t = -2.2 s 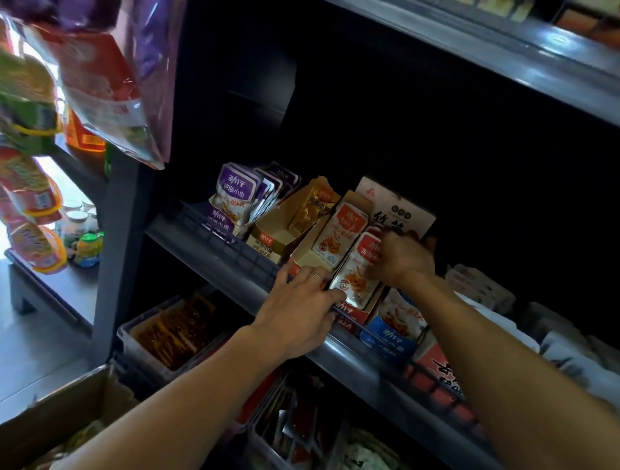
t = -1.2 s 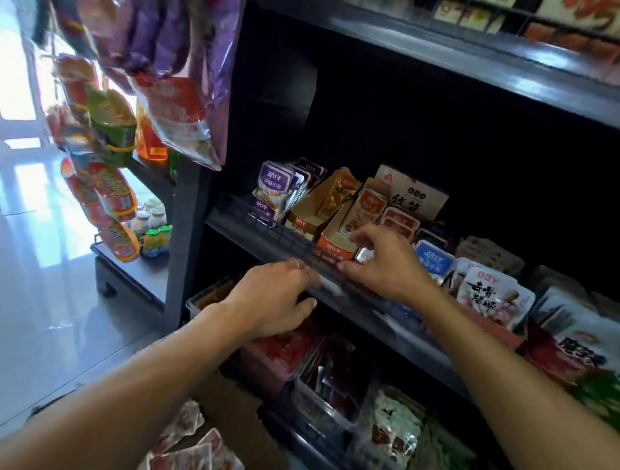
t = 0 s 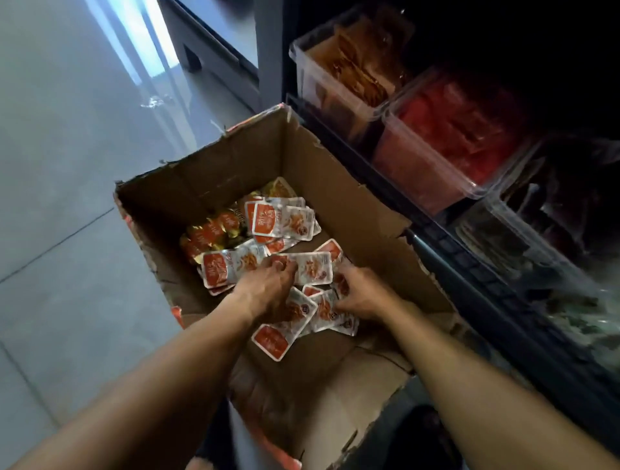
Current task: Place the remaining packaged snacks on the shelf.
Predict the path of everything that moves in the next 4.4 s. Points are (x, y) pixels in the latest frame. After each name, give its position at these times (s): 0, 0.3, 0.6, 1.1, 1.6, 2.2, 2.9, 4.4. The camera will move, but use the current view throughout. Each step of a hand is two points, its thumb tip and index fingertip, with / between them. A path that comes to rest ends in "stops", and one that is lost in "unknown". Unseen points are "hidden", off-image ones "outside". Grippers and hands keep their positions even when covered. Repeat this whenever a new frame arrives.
bunch of orange and white snack packets: (327, 308) (317, 308) (321, 311) (335, 278) (362, 239) outside outside hidden
bunch of orange and white snack packets: (286, 324) (287, 325) (280, 320) (283, 309) (326, 288) outside outside hidden
left hand: (293, 308)/(295, 261) (290, 302)/(291, 247) (289, 295)/(289, 247) (292, 292)/(284, 277) (327, 243)/(324, 239) outside/(595, 215) outside unknown
right hand: (330, 305)/(328, 277) (318, 316)/(322, 276) (334, 309)/(336, 288) (340, 282)/(338, 276) (379, 251)/(378, 234) outside outside unknown

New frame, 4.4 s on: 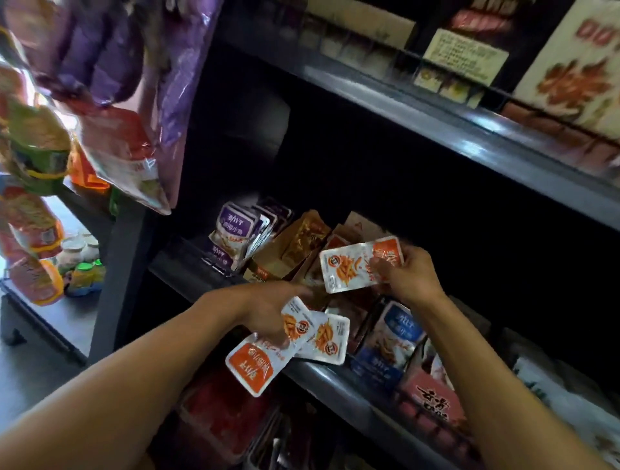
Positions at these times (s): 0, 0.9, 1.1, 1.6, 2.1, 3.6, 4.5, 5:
bunch of orange and white snack packets: (360, 265) (323, 266) (321, 271) (318, 265) (316, 270) hidden hidden hidden
bunch of orange and white snack packets: (289, 342) (272, 339) (272, 336) (279, 326) (285, 369) (318, 278) (320, 273) (322, 268)
left hand: (284, 346)/(310, 291) (267, 340)/(293, 307) (266, 338)/(290, 305) (280, 330)/(284, 294) (298, 356)/(297, 357) (298, 310)/(302, 296) (300, 305)/(306, 283) (195, 407)/(204, 384)
right hand: (370, 257)/(374, 250) (329, 255)/(334, 238) (327, 259)/(334, 236) (336, 252)/(336, 256) (294, 322)/(294, 325) (324, 270)/(323, 254) (327, 261)/(334, 239) (229, 344)/(241, 314)

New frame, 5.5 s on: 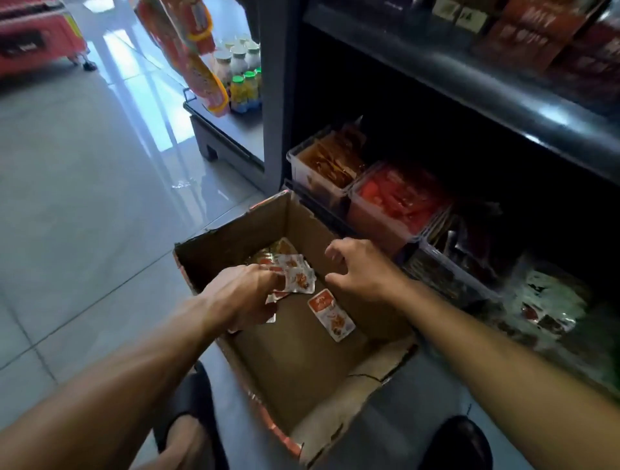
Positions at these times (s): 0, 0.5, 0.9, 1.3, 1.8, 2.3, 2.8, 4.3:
bunch of orange and white snack packets: (331, 315) (323, 312) (319, 323) (307, 314) (278, 279) (306, 276) (360, 210) (508, 106)
stack of orange and white snack packets: (291, 274) (288, 275) (289, 278) (273, 264) (242, 276) (247, 273) (298, 201) (417, 137)
left hand: (280, 302)/(285, 288) (284, 301)/(289, 282) (283, 278)/(279, 252) (266, 270)/(263, 261) (236, 279)/(230, 272) (248, 276)/(238, 254) (313, 196)/(325, 195) (478, 135)/(457, 131)
right hand: (324, 275)/(324, 255) (321, 323)/(322, 311) (318, 334)/(326, 303) (306, 316)/(306, 306) (285, 278)/(280, 271) (300, 269)/(301, 263) (357, 195)/(350, 185) (512, 108)/(517, 62)

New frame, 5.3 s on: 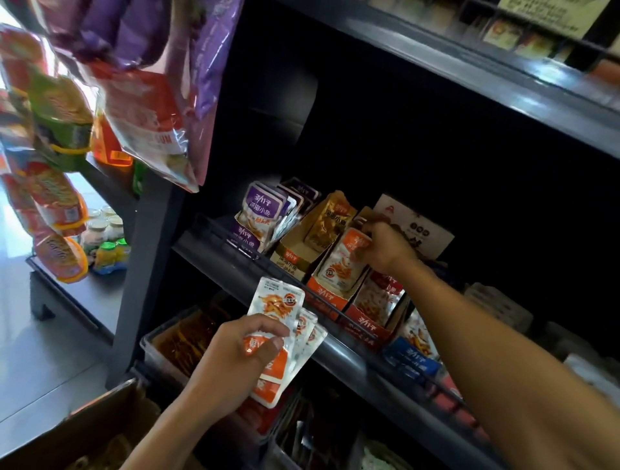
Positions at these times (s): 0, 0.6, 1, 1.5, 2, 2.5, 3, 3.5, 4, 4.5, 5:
stack of orange and white snack packets: (279, 336) (276, 347) (281, 387) (256, 339) (270, 363) (272, 358) (367, 256) (353, 253) (342, 260) (344, 260) (347, 260)
left hand: (280, 336)/(291, 336) (284, 351)/(279, 302) (287, 393)/(271, 350) (253, 340)/(260, 327) (282, 382)/(270, 345) (272, 372)/(272, 333) (321, 287)/(309, 257) (332, 304)/(334, 281) (330, 305)/(334, 281) (326, 300)/(330, 272) (180, 416)/(183, 407)
right hand: (350, 254)/(353, 237) (351, 237)/(367, 216) (286, 368)/(285, 351) (271, 346)/(275, 343) (272, 326)/(290, 285) (284, 332)/(279, 305) (374, 260)/(385, 242) (364, 255)/(362, 231) (342, 261)/(354, 227) (344, 253)/(360, 222) (209, 352)/(221, 314)

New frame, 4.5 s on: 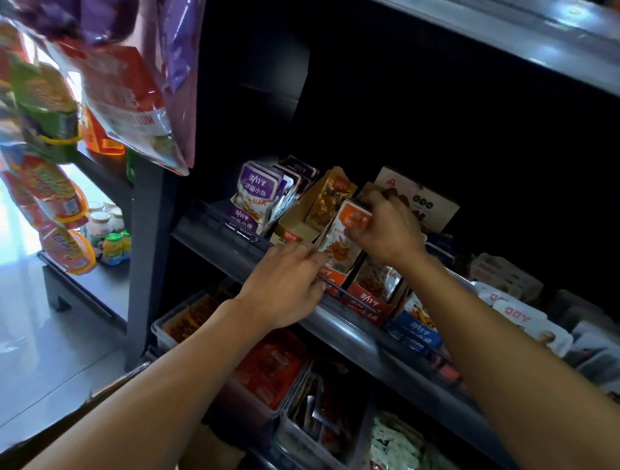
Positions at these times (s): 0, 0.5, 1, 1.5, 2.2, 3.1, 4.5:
small stack of orange and white snack packets: outside outside outside outside outside outside (246, 468)
left hand: (326, 277)/(330, 250) (184, 395)/(187, 386) outside outside outside (164, 464)/(161, 455) (249, 464)/(258, 390)
right hand: (344, 230)/(360, 197) (208, 333)/(219, 296) (117, 469)/(123, 439) outside/(137, 459) outside (174, 435)/(178, 417) (257, 427)/(276, 358)

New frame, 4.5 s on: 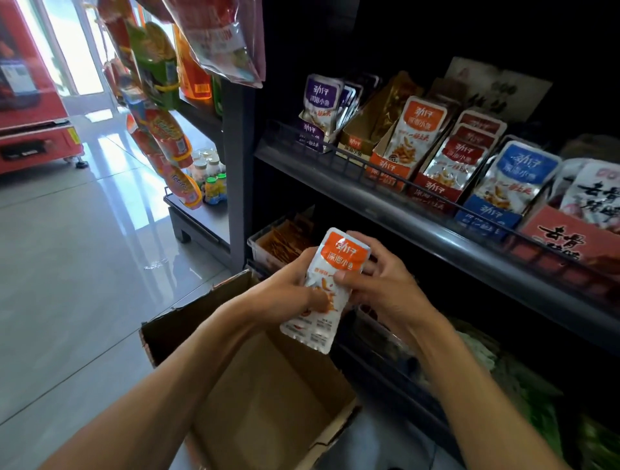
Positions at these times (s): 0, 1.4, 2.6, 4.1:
small stack of orange and white snack packets: (325, 289) (423, 159) (401, 140) hidden
left hand: (329, 301)/(332, 256) (373, 163)/(372, 163) (387, 178)/(396, 150) (210, 335)/(213, 327)
right hand: (333, 275)/(346, 232) (428, 158)/(434, 148) (408, 134)/(415, 98) (242, 296)/(242, 278)

